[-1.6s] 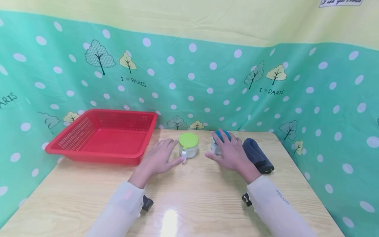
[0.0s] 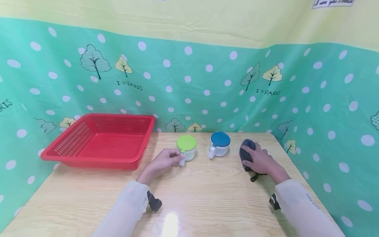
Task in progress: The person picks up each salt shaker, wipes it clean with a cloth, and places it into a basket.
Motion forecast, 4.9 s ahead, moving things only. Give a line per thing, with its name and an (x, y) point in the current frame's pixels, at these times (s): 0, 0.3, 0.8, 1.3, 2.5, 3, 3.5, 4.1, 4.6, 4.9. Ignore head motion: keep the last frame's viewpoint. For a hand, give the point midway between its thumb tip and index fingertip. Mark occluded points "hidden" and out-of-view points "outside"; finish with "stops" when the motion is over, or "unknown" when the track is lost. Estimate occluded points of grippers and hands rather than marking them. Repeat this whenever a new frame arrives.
salt shaker with green lid: (187, 147) (186, 146) (185, 145) (184, 145) (188, 137) (190, 136) (190, 136) (189, 136) (185, 135) (185, 135)
dark blue cloth: (248, 154) (247, 154) (246, 154) (246, 152) (227, 131) (216, 130) (208, 130) (205, 130) (204, 135) (203, 133)
left hand: (181, 159) (180, 157) (176, 153) (174, 151) (174, 142) (176, 140) (175, 140) (173, 140) (170, 139) (170, 139)
right hand: (242, 154) (242, 154) (243, 152) (245, 150) (226, 133) (214, 134) (208, 136) (205, 136) stops

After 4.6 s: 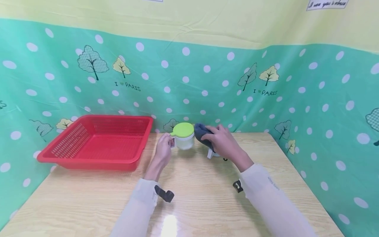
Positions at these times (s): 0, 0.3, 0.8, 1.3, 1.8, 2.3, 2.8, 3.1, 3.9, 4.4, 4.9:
dark blue cloth: (202, 134) (201, 132) (200, 129) (199, 134) (199, 132) (197, 131) (194, 137) (188, 142) (181, 157) (182, 146) (183, 152)
right hand: (204, 141) (202, 139) (200, 135) (201, 142) (200, 140) (198, 140) (195, 148) (188, 154) (183, 161) (186, 148) (186, 153)

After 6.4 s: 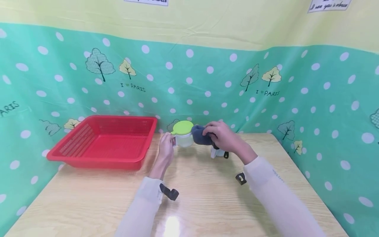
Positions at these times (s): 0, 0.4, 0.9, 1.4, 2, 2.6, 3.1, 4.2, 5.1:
salt shaker with green lid: (184, 133) (187, 133) (191, 137) (188, 138) (190, 141) (190, 142) (188, 142) (187, 144) (189, 139)
dark blue cloth: (201, 135) (204, 128) (200, 121) (199, 124) (198, 126) (197, 126) (199, 131) (194, 130) (198, 124)
left hand: (170, 138) (172, 138) (176, 139) stops
right hand: (205, 136) (206, 130) (204, 127) (200, 136) (199, 138) (199, 140) (200, 144) (196, 144) (198, 137)

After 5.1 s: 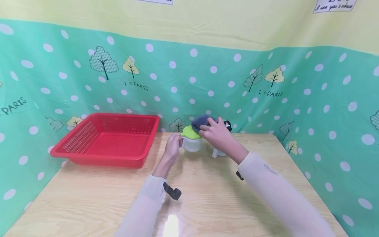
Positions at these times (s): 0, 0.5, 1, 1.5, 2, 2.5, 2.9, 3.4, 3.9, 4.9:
salt shaker with green lid: (192, 138) (190, 143) (193, 139) (190, 136) (186, 141) (187, 128) stops
dark blue cloth: (201, 123) (193, 125) (198, 120) (202, 123) (194, 126) (190, 136) (189, 150) (189, 154) (199, 143) (194, 145)
left hand: (178, 139) (180, 139) (178, 139) (175, 138) (176, 137) (173, 136) (171, 135) stops
right hand: (201, 136) (193, 138) (198, 130) (202, 133) (192, 142) (189, 153) (189, 165) (190, 165) (197, 153) (192, 153)

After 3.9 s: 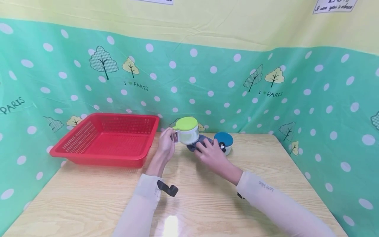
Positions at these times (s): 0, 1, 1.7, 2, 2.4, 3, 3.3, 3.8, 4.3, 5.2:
salt shaker with green lid: (187, 130) (188, 130) (188, 130) (187, 128) (187, 128) (186, 129) (186, 129) (187, 129) (189, 132) (191, 137)
dark blue cloth: (198, 143) (194, 145) (189, 148) (200, 139) (191, 146) (201, 139) (205, 135) (204, 128) stops
right hand: (197, 154) (192, 153) (187, 156) (193, 150) (188, 153) (195, 149) (200, 144) (204, 134) (205, 128) (205, 129)

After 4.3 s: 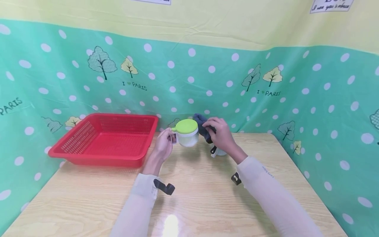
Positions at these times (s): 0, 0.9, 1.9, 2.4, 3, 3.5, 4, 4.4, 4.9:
salt shaker with green lid: (187, 132) (189, 137) (193, 145) (194, 146) (194, 145) (191, 142) stops
dark blue cloth: (202, 125) (201, 127) (206, 137) (199, 128) (199, 128) (197, 124) (198, 128) (193, 124) (198, 132)
left hand: (169, 134) (170, 137) (174, 143) (176, 144) (176, 143) (174, 139) stops
right hand: (203, 128) (203, 128) (202, 136) (201, 131) (202, 130) (202, 135) (201, 139) (197, 136) (202, 146)

